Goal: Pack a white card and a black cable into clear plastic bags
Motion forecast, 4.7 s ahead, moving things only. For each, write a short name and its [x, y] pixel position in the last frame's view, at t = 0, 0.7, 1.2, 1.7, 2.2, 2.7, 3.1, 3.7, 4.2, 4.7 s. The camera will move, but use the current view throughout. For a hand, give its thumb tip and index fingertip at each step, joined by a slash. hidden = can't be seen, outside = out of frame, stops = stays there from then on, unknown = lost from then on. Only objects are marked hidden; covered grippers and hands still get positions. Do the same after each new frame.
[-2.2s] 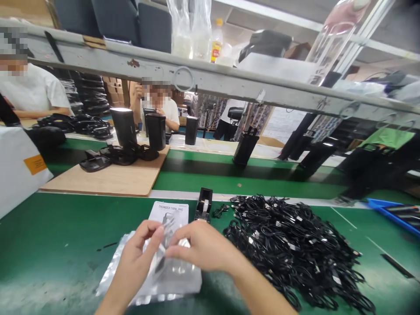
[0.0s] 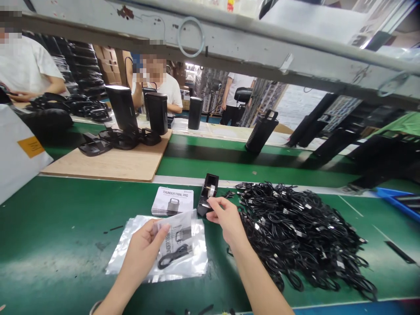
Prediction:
white printed card: [173, 199] [173, 199] [173, 199] [173, 202] [156, 232] [232, 241] [223, 247] [216, 266] [205, 258] [163, 241]
clear plastic bag: hidden hidden [163, 262] [163, 262] [163, 262] [168, 248] [171, 247] [173, 248] [171, 248] [177, 246]
right hand: [211, 197]/[208, 203] [180, 230]/[180, 250] [180, 226]/[177, 217] [184, 211]/[180, 208] [177, 231]/[176, 226] [246, 247]/[244, 251] [236, 252]/[235, 259] [227, 266]/[229, 279] [223, 258]/[224, 267] [202, 238]/[199, 244]

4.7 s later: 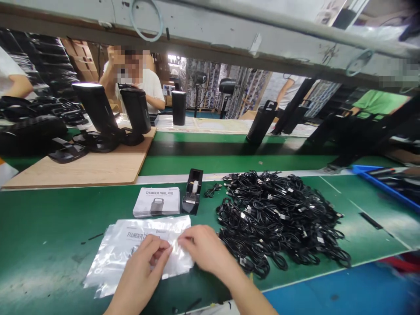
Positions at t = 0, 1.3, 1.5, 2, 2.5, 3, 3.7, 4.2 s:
white printed card: [144, 243] [148, 242] [142, 254] [159, 293] [157, 259] [167, 260] [169, 251] [158, 250]
clear plastic bag: [146, 249] [125, 252] [80, 276] hidden [102, 289] [133, 278] [140, 264] [121, 260]
coiled black cable: hidden hidden [146, 253] [142, 300] [138, 267] [152, 269] [158, 263] [147, 261]
left hand: [171, 249]/[172, 255] [166, 237]/[166, 244] [149, 228]/[149, 239] [136, 252]/[153, 231] [138, 228]/[150, 224] [149, 232]/[152, 226] [157, 231]/[160, 236] [146, 230]/[150, 232]
right hand: [187, 235]/[184, 241] [171, 234]/[168, 247] [152, 244]/[153, 253] [137, 277]/[140, 273] [174, 240]/[174, 227] [178, 230]/[176, 233] [196, 210]/[190, 205] [197, 195]/[199, 199]

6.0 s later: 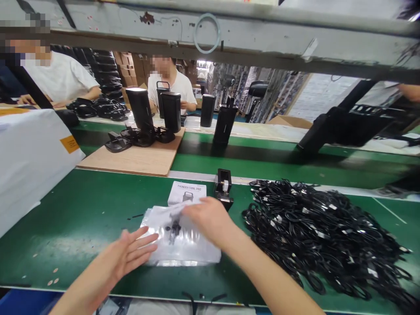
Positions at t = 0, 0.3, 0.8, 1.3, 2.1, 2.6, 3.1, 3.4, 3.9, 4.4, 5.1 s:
white printed card: [186, 208] [204, 235] [241, 240] [237, 239] [220, 250] [183, 227] [183, 227] [183, 227] [184, 231] [181, 240] [187, 232]
clear plastic bag: [180, 238] [180, 238] [176, 235] [176, 235] [177, 235] [181, 235] [180, 232] [180, 232] [180, 234] [180, 239] [188, 226]
coiled black cable: hidden hidden hidden hidden hidden hidden [248, 202] [242, 217] [201, 226] [186, 234] [184, 241]
left hand: [143, 228]/[158, 229] [192, 233]/[197, 237] [204, 236]/[200, 238] [201, 234]/[201, 242] [205, 245]/[206, 249] [207, 245]/[205, 253] [206, 238]/[205, 245] [206, 236]/[205, 242] [209, 239]/[210, 243] [170, 205]/[173, 200] [181, 211]/[189, 213]
right hand: [192, 217]/[185, 220] [222, 241]/[217, 224] [255, 243]/[247, 238] [250, 242]/[242, 239] [232, 257]/[226, 263] [227, 227]/[219, 225] [259, 204]/[256, 202] [244, 225]/[246, 225] [213, 230]/[210, 237] [187, 214]/[191, 220] [211, 230]/[209, 197]

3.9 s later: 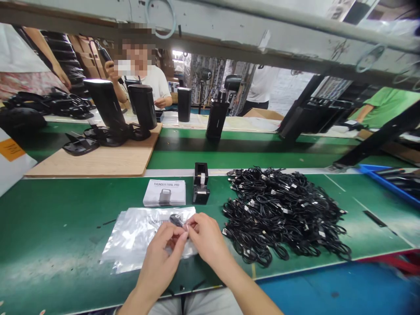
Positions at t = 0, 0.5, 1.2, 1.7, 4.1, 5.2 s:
white printed card: [161, 230] [153, 241] [161, 231] [166, 226] hidden hidden
clear plastic bag: [156, 234] [150, 240] [160, 225] [166, 228] hidden hidden
coiled black cable: [178, 222] [153, 234] [154, 241] [167, 237] hidden hidden
white printed card: [165, 192] [165, 192] [165, 192] [165, 192] [163, 192] [148, 203]
left hand: [185, 234]/[186, 238] [135, 206]/[142, 201] [149, 211]/[161, 212] [138, 204]/[146, 195] unknown
right hand: [190, 225]/[187, 232] [150, 213]/[155, 219] [180, 225]/[179, 193] [191, 208]/[176, 212] [172, 200]/[170, 196] [163, 206]/[163, 208]

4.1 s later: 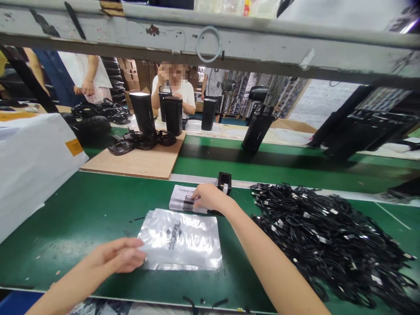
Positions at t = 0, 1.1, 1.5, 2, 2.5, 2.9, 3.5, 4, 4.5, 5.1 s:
white printed card: [188, 197] [177, 206] [211, 243] [242, 245] [242, 245] [235, 260] [224, 252] [187, 231] stops
coiled black cable: hidden hidden hidden hidden hidden hidden hidden hidden [257, 220] [208, 230]
right hand: [196, 206]/[194, 202] [190, 210]/[189, 213] [227, 244]/[228, 250] [255, 250]/[253, 258] [251, 254]/[251, 262] [244, 263]/[245, 275] [233, 255]/[234, 262] [245, 225]/[242, 231] [264, 229]/[260, 232] [216, 236]/[211, 242]

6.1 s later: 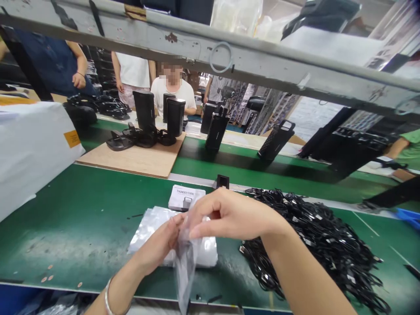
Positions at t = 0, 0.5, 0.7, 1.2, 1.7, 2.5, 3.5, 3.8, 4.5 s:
white printed card: [186, 262] [204, 242] [199, 234] [199, 226] [193, 227] [188, 227] hidden hidden hidden
clear plastic bag: [186, 258] [203, 238] [198, 231] [198, 227] [192, 228] [187, 227] hidden hidden hidden
coiled black cable: [186, 261] [199, 250] [197, 238] [198, 234] [195, 234] [190, 233] hidden hidden hidden
white printed card: [185, 198] [185, 198] [185, 198] [185, 198] [185, 198] [185, 198] [185, 198] [178, 211] [237, 244]
left hand: [178, 214]/[193, 226] [192, 220]/[192, 224] [189, 214]/[190, 216] [184, 212]/[184, 211] [192, 212]/[191, 211] [185, 212]/[184, 213] unknown
right hand: [194, 235]/[188, 243] [228, 226]/[222, 225] [220, 231]/[216, 204] [219, 213]/[208, 210] [229, 197]/[226, 197] [218, 220]/[217, 228] [195, 207]/[190, 202] [190, 216]/[187, 221] [254, 249]/[249, 249]

